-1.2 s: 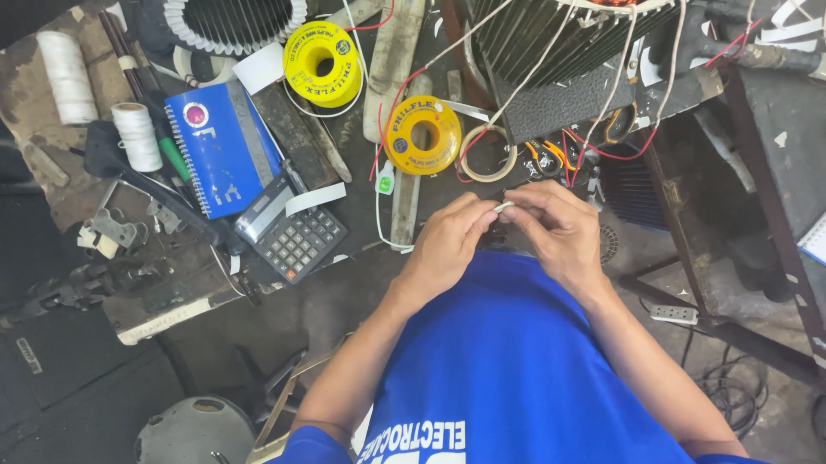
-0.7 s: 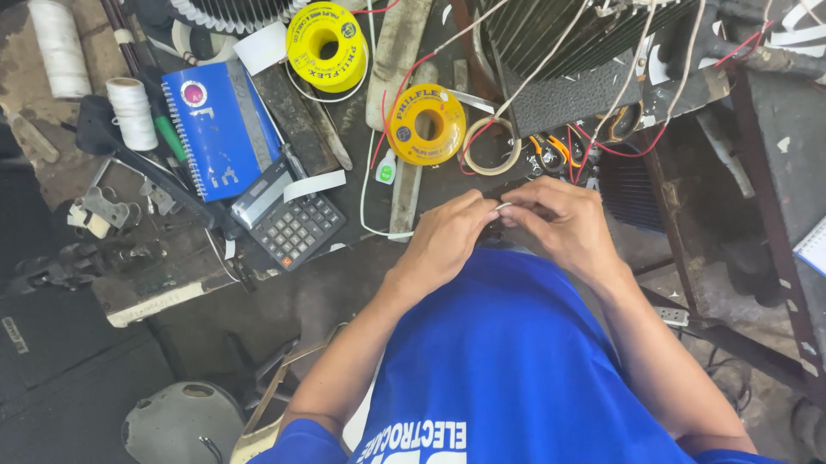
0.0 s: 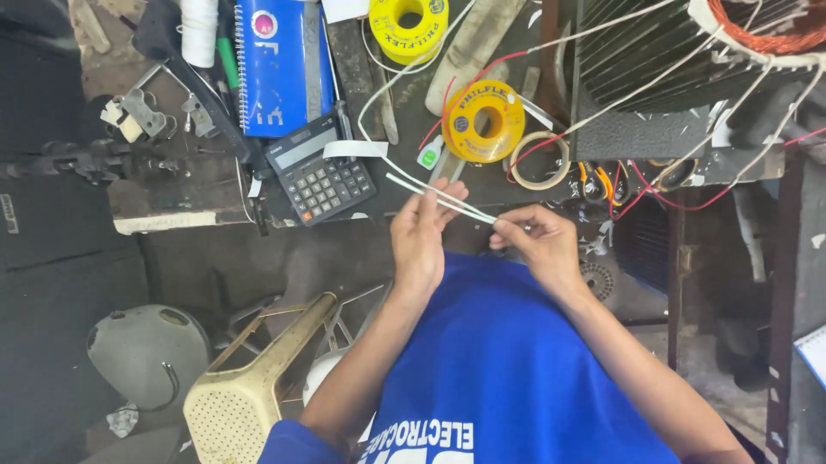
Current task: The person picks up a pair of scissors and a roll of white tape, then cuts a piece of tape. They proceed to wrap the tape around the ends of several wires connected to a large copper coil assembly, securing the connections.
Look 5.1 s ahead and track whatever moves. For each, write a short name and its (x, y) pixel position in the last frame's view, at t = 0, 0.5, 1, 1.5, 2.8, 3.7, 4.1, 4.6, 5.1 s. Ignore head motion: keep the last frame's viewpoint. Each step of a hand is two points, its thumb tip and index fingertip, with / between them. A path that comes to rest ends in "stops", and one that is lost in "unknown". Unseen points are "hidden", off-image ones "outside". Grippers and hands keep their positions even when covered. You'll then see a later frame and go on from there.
orange and black scissors: (594, 180) (594, 180) (594, 180) (594, 177) (479, 224) (555, 240) (627, 215) (633, 200) (620, 186)
long white insulation sleeving: (383, 157) (409, 141) (406, 118) (439, 99) (446, 132) (418, 118) (424, 99) (425, 147) (430, 167)
short white sleeving pieces: (436, 198) (449, 181) (450, 189) (431, 192) (423, 208) (385, 165) (420, 142) (412, 194) (408, 236)
left hand: (432, 191)/(445, 180) (424, 158)/(440, 140) (422, 146)/(439, 137) (434, 163)/(451, 163) (425, 210)/(430, 216) (382, 173)/(390, 179) (419, 147)/(416, 156) (416, 190)/(429, 201) (420, 206)/(432, 207)
right hand: (497, 227)/(498, 220) (494, 224)/(491, 219) (553, 204)/(551, 193) (602, 198)/(622, 179) (487, 248)/(477, 223) (577, 278)/(566, 241) (628, 248)/(643, 213) (638, 225)/(642, 197) (606, 193)/(629, 170)

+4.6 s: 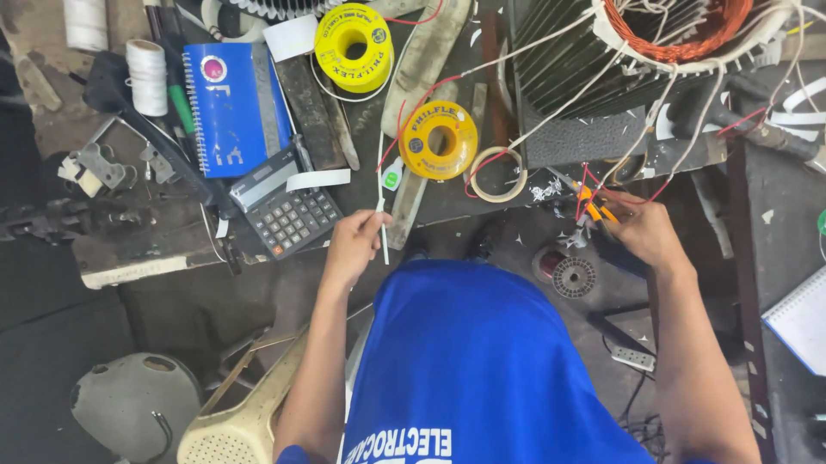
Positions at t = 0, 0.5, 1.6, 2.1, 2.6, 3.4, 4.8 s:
orange and black scissors: (589, 201) (574, 190) (548, 192) stops
long white insulation sleeving: (381, 174) (390, 192) (412, 180) (410, 177) (398, 168) (404, 165) (402, 159)
short white sleeving pieces: (376, 219) (378, 260) (417, 253) (419, 244) (418, 237) (423, 231) (422, 229)
left hand: (379, 215)/(394, 224) (387, 229)/(399, 229) (423, 214)/(433, 212) (423, 204)/(433, 203) (405, 201)/(421, 197) (410, 189)/(422, 181) (414, 184)/(431, 180)
right hand: (598, 224)/(598, 197) (564, 197)/(582, 173) (435, 241)/(441, 228) (441, 230)/(445, 227) (437, 227)/(436, 227) (432, 257)/(433, 228) (428, 280)/(414, 265)

